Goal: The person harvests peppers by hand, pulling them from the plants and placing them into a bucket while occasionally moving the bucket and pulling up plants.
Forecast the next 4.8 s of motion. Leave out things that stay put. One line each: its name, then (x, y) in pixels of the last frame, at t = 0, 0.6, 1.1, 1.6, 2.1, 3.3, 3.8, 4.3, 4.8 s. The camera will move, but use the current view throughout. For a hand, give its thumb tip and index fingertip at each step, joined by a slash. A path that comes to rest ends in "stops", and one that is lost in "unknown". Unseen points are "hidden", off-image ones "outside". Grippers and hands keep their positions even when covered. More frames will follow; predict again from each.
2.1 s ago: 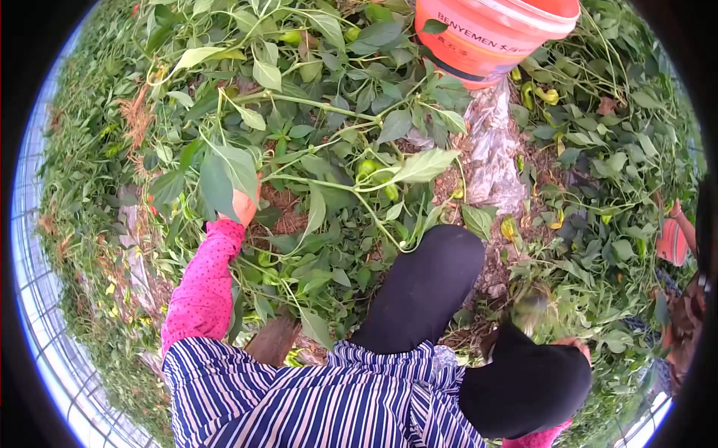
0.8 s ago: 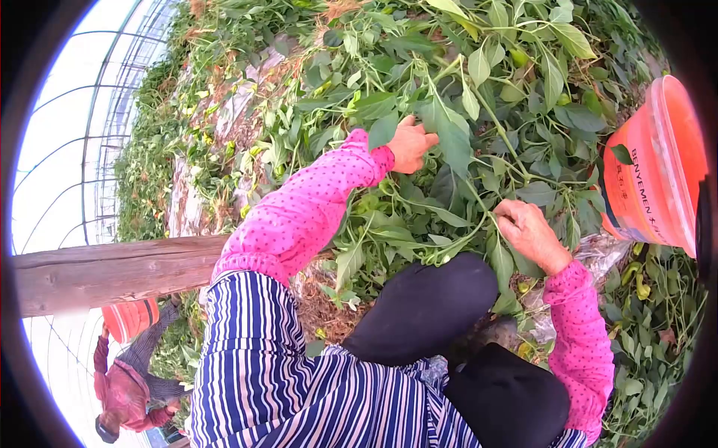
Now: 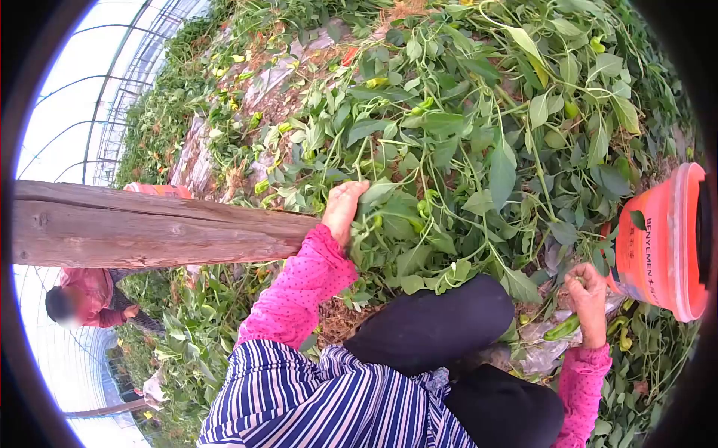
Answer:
long green pepper: hidden hidden hidden hidden hidden (429, 214) (354, 183) (354, 183) hidden
left hand: (363, 182)/(371, 187) (382, 156)/(395, 160) (411, 164)/(426, 163) (423, 167)/(435, 169) (464, 193)/(455, 199) (373, 175)/(381, 176) (414, 189)/(416, 190) (422, 198)/(414, 197) (350, 177)/(343, 183)
right hand: (566, 277)/(569, 278) (418, 194)/(424, 184) (433, 196)/(442, 181) (478, 213)/(481, 209) unknown

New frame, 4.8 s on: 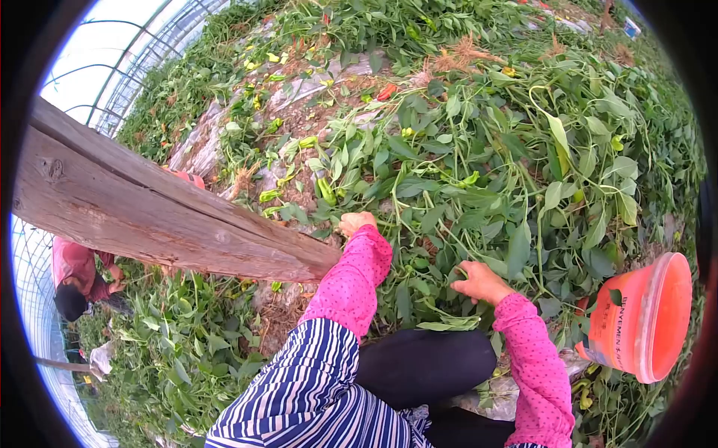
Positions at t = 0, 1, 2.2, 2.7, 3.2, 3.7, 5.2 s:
long green pepper: hidden hidden (471, 254) (566, 244) (678, 312) hidden hidden
left hand: (363, 212)/(354, 215) (402, 230)/(400, 221) (452, 184)/(460, 183) (419, 197)/(424, 194) (399, 220)/(397, 215) (458, 219)/(445, 207) (391, 238)/(372, 230)
right hand: (455, 285)/(459, 270) (449, 235)/(448, 239) (478, 238)/(458, 226) (585, 230)/(550, 206) unknown

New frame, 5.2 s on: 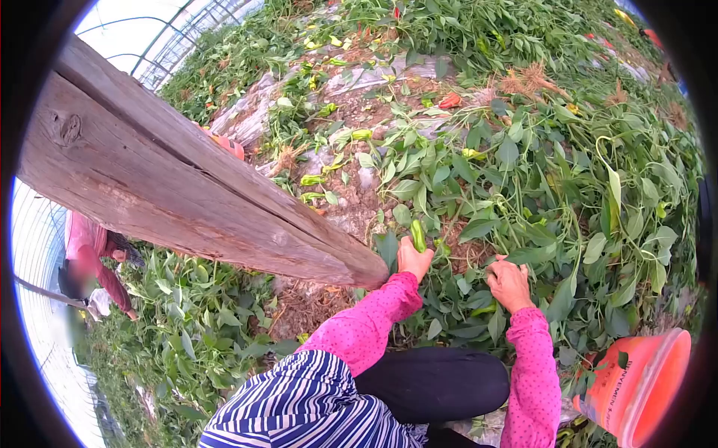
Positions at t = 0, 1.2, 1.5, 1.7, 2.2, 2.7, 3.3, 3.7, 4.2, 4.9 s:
small green pepper: (417, 235) (502, 250) (523, 222) (521, 240) (492, 289) (492, 289) hidden hidden hidden hidden
left hand: (430, 253)/(413, 240) (456, 284)/(464, 263) (491, 241)/(504, 204) (505, 256)/(513, 225) (468, 302)/(482, 278) (457, 178)/(447, 171) (493, 245)/(489, 231) (502, 273)/(500, 259) (490, 311)/(495, 300) (454, 244)/(454, 226)
right hand: (491, 277)/(492, 272) (482, 263)/(479, 259) (535, 241)/(540, 232) (572, 228)/(590, 212) (536, 295)/(546, 265) (546, 294)/(552, 266) (499, 230)/(506, 222) (471, 215)/(474, 210) (470, 227)/(474, 217) (477, 244)/(468, 226)

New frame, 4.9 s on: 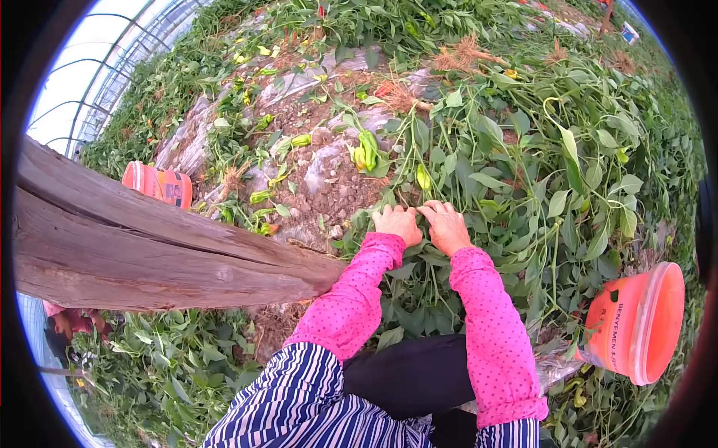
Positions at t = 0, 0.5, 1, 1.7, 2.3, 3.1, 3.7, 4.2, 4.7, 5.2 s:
large light green pepper: (368, 149) (368, 149) (368, 149) (370, 142) (379, 144) (586, 307) (572, 344) (589, 349) hidden hidden
slim green pepper: hidden (457, 268) (458, 248) (502, 318) (529, 337) (596, 351) (582, 346) (592, 356) (640, 335) (669, 317)
left hand: (413, 231)/(410, 213) (452, 280)/(452, 254) (455, 218)/(458, 220) (379, 162)/(363, 159) (394, 151)/(386, 161) (544, 321)/(549, 308) (537, 327)/(549, 311) (578, 311)/(579, 312) (490, 317)/(500, 313) (532, 268)/(544, 259)
right hand: (436, 226)/(423, 210) (460, 218)/(460, 217) (460, 234)/(463, 222) (502, 298)/(501, 289) (527, 349)/(542, 318) (621, 323)/(608, 314) (588, 326)/(589, 310) (596, 325)/(590, 317) (553, 399)/(555, 394) unknown

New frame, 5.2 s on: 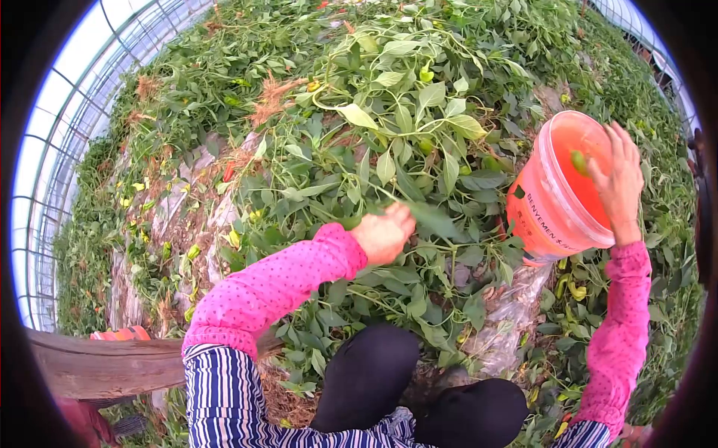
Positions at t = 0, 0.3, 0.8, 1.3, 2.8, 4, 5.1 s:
leafy uprooted pepper plant: (384, 179) (381, 188) (340, 208) (330, 206) (405, 158) (398, 161) (392, 175)
left hand: (390, 239)/(397, 224) (400, 197)/(390, 183) (346, 298)/(344, 292) (351, 300)/(347, 295) (384, 182)/(393, 157) (377, 171)/(388, 155) (368, 209)/(380, 196)
right hand: (598, 159)/(609, 131) (476, 257)/(477, 247) (435, 233)/(432, 225) (392, 190)/(401, 169) (406, 182)/(407, 174) (391, 204)/(395, 199) (413, 273)/(423, 271)

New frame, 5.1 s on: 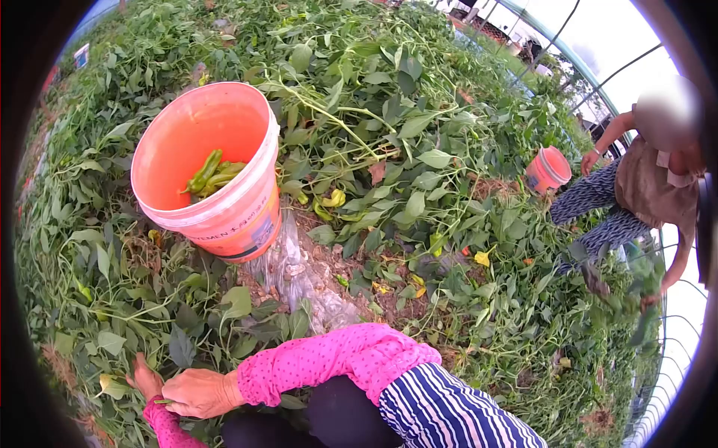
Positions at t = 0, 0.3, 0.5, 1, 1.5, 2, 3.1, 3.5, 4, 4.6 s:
thin green pepper: (165, 401) (123, 313) (128, 168) (143, 222) hidden hidden hidden hidden hidden hidden
leafy uprooted pepper plant: (129, 330) (128, 327) (125, 330) (140, 369) (132, 370) (129, 400) (136, 395) (147, 396) (155, 392) (145, 397)
left hand: (148, 370)/(141, 352) (155, 375)/(150, 364) (156, 375)/(149, 363) (176, 405)/(167, 403) (187, 400)/(175, 394) (191, 406)/(183, 408) (110, 385)/(94, 389) (123, 398)/(114, 394) (139, 415)/(126, 411) (133, 404)/(108, 396)
right hand: (174, 410)/(178, 398) (113, 326)/(117, 317) (88, 144)/(99, 139) (141, 309)/(138, 305) (60, 341)/(51, 334) (120, 367)/(120, 363) (170, 408)/(158, 399) (193, 433)/(170, 417) (186, 447)/(178, 438) (150, 373)/(152, 369)

